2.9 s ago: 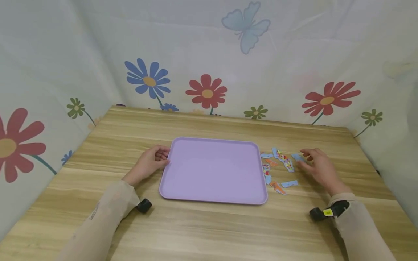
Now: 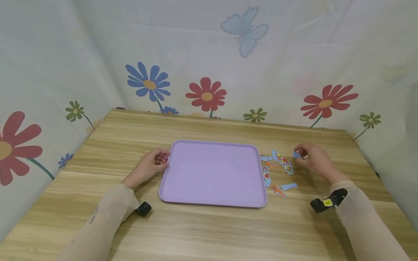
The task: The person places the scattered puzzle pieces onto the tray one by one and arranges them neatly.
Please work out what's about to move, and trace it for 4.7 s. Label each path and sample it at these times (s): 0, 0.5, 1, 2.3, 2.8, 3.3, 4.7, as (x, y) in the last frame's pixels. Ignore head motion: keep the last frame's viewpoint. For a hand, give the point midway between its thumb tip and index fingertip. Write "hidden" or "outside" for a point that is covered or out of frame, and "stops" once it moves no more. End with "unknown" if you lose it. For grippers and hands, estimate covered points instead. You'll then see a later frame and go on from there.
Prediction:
light blue puzzle piece: (297, 155) (285, 152) (264, 150) (217, 157) (206, 158) (200, 160) (203, 162)
right hand: (289, 154) (278, 152) (258, 150) (211, 157) (200, 158) (196, 159) (200, 154)

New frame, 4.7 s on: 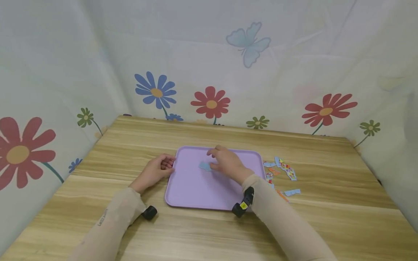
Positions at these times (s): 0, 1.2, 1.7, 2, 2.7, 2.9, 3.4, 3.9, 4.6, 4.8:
right hand: (205, 159) (233, 161) (245, 167) (255, 172) (268, 183) (269, 185) (273, 191) stops

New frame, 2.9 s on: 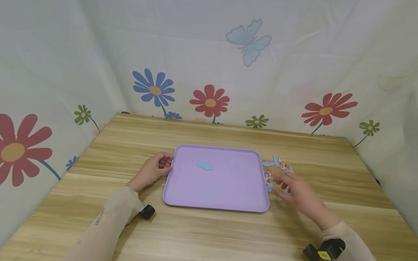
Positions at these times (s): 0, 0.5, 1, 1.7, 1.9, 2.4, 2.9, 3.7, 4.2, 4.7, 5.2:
orange puzzle piece: (280, 195) (280, 195) (280, 195) (279, 193) (279, 193) (279, 191) (279, 186) (265, 176) (251, 169) (241, 167) (228, 166)
right hand: (267, 185) (271, 191) (271, 192) (272, 193) (273, 192) (273, 190) (273, 184) (259, 175) (247, 170) (236, 167) (224, 166)

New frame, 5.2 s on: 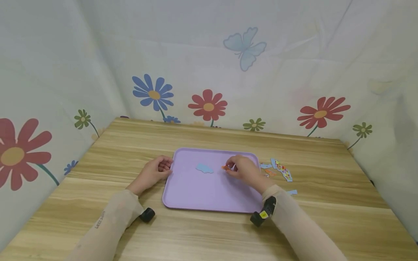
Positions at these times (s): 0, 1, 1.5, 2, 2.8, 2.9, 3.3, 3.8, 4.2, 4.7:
orange puzzle piece: (227, 168) (218, 166) stops
right hand: (223, 168) (214, 167) (213, 167) (213, 167) (214, 164) (214, 164) (216, 163) (221, 164) (225, 164) (231, 166)

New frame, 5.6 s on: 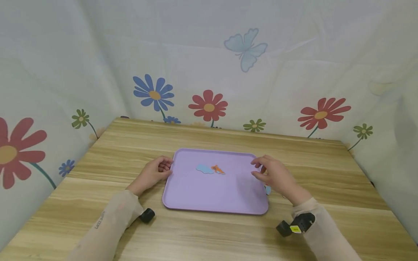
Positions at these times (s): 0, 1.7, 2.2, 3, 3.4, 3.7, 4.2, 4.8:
right hand: (247, 169) (261, 179) stops

